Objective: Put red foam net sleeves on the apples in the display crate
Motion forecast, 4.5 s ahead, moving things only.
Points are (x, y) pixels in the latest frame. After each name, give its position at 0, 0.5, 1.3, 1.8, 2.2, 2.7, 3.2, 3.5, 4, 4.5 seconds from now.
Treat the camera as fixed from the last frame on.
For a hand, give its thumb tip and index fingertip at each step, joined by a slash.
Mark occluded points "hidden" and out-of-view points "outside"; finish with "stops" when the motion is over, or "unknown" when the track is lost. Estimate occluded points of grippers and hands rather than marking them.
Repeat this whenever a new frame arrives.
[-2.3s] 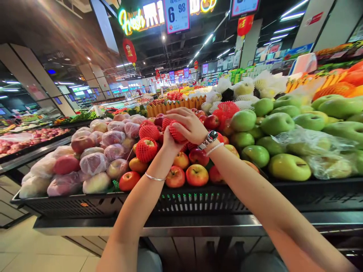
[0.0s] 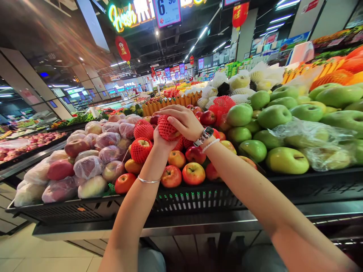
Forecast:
red apple in red foam net: (168, 127) (168, 127) (170, 123) (163, 114) (171, 105) (197, 100) (189, 119) (190, 118) (202, 121) (202, 121)
right hand: (166, 119)/(156, 117) (165, 115)/(159, 119) (168, 113)/(157, 112) (162, 125)/(161, 94) (166, 118)/(173, 86) (192, 109)/(201, 88) (188, 130)/(192, 111) (183, 127)/(191, 108) (210, 111)/(209, 111) (213, 106)/(214, 106)

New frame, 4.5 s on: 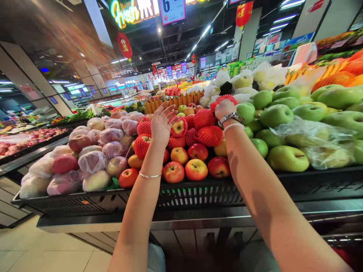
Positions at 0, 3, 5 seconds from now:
red-yellow apple: (198, 152) hidden (178, 106)
red foam net sleeve: (226, 101) (162, 111) (161, 125)
left hand: (160, 107)/(167, 103) (165, 109)/(161, 108) (145, 110)/(155, 109)
right hand: (216, 104)/(217, 105) (197, 152)/(188, 150) (185, 90)/(169, 108)

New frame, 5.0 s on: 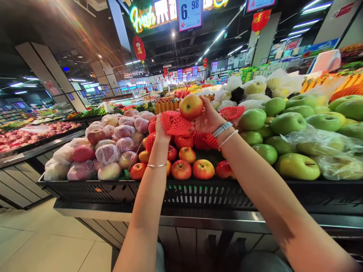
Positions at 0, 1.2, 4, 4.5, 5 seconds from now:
red-yellow apple: (191, 107) (210, 94) (190, 117) (183, 115) (180, 114)
red foam net sleeve: (175, 123) (187, 108) (187, 116) (183, 115) (179, 113)
left hand: (158, 109)/(168, 109) (187, 114)/(182, 104) (186, 128)/(182, 109) (187, 120)/(176, 109) (184, 117)/(176, 111)
right hand: (199, 92)/(182, 108) (224, 84)/(202, 97) (194, 100)/(190, 107) (195, 96)/(193, 107) (184, 106)/(192, 110)

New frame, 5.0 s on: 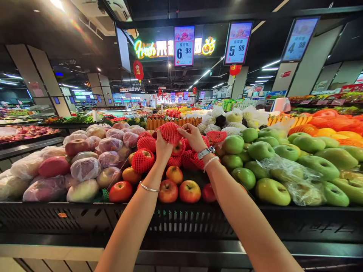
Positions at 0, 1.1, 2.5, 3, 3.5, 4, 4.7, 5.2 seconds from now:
red-yellow apple: (171, 134) (169, 137) (170, 136) (173, 137) (167, 136) (165, 137) (178, 142) (176, 140)
red foam net sleeve: (170, 133) (170, 137) (170, 135) (173, 136) (167, 135) (165, 136) (178, 142) (176, 140)
left hand: (174, 137)/(168, 130) (174, 135)/(167, 134) (152, 125)/(166, 124) (150, 122)/(155, 119) unknown
right hand: (175, 128)/(182, 131) (171, 148)/(170, 125) (167, 141)/(169, 130) (168, 143)/(172, 128) (166, 144)/(170, 118) (166, 145)/(164, 128) (171, 134)/(168, 123) (173, 130)/(170, 126)

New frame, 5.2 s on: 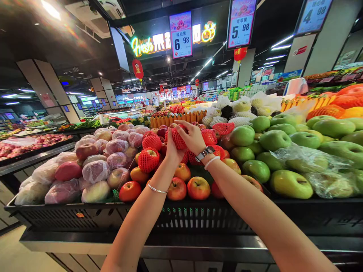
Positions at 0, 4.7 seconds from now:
right hand: (176, 126)/(172, 123) (168, 134)/(167, 120)

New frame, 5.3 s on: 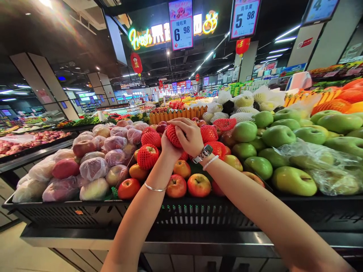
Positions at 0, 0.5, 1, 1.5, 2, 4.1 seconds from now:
red-yellow apple: (175, 135) (173, 137) (172, 136) (168, 132) (165, 131) (191, 127)
red foam net sleeve: (174, 135) (172, 137) (171, 136) (168, 132) (165, 131) (191, 127)
right hand: (175, 127)/(166, 126) (172, 132)/(164, 131) (170, 130)/(162, 126) (179, 123)/(172, 105) (162, 144)/(166, 116) (227, 116)/(224, 114)

